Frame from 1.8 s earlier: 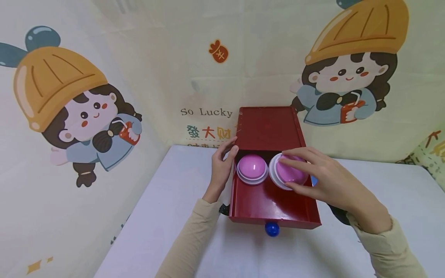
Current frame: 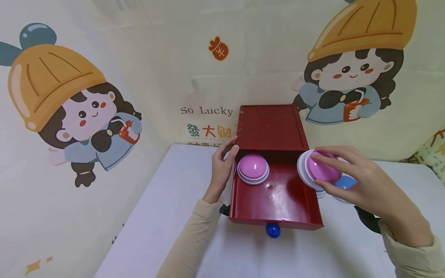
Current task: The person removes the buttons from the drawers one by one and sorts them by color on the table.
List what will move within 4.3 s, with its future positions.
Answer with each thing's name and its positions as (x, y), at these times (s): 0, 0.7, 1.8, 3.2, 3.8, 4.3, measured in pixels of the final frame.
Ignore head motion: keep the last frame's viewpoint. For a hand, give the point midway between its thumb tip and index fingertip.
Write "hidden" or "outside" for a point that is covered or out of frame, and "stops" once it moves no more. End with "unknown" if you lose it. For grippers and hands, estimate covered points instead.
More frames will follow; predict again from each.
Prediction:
pink button with white base: (321, 169) (333, 173) (339, 182) (331, 196) (328, 200) (326, 205)
right hand: (317, 176) (330, 179) (337, 188) (326, 202) (323, 204) (321, 206)

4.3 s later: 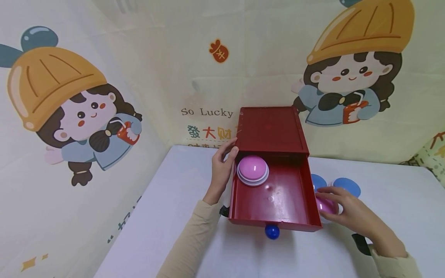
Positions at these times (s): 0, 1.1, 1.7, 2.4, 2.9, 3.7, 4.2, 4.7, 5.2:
pink button with white base: (325, 206) (324, 212) stops
right hand: (320, 207) (318, 212) (315, 214) (315, 215) (315, 215) (318, 202) (320, 196) (320, 191) (319, 188)

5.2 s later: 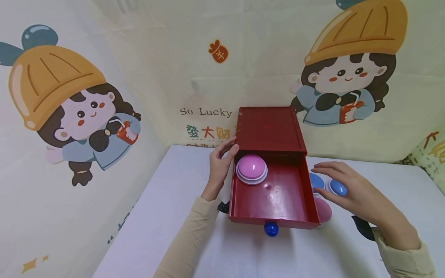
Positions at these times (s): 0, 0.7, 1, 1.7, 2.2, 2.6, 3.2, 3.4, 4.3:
right hand: (317, 186) (314, 182) (310, 179) (297, 176) (287, 175) (280, 175) (273, 175) (271, 174) (257, 176)

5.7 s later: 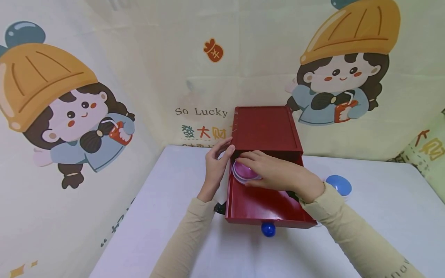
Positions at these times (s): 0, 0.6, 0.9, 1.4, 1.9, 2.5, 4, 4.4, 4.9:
pink button with white base: (247, 170) (246, 170) (246, 170) (246, 170) (246, 171) (248, 172) (265, 169) (273, 167) (282, 169)
right hand: (240, 176) (240, 175) (241, 176) (242, 175) (241, 174) (244, 176) (265, 175) (274, 175) (282, 178)

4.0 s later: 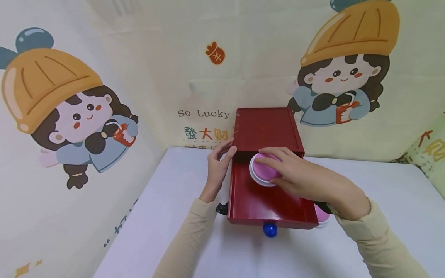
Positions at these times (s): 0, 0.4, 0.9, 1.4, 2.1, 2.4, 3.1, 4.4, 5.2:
pink button with white base: (266, 169) (274, 167) (283, 169) (293, 166) (311, 166) (318, 166) (331, 170) (345, 185) (351, 193)
right hand: (266, 175) (274, 175) (282, 178) (295, 174) (313, 173) (317, 174) (331, 177) (345, 189) (350, 197)

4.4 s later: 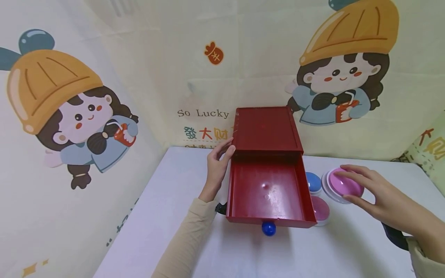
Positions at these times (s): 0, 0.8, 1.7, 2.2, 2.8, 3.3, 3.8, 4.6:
pink button with white base: (343, 185) (349, 193) (351, 202) (351, 208) (349, 211) (349, 214) stops
right hand: (343, 189) (348, 197) (351, 205) (351, 210) (348, 213) (346, 217) (346, 216) (348, 209)

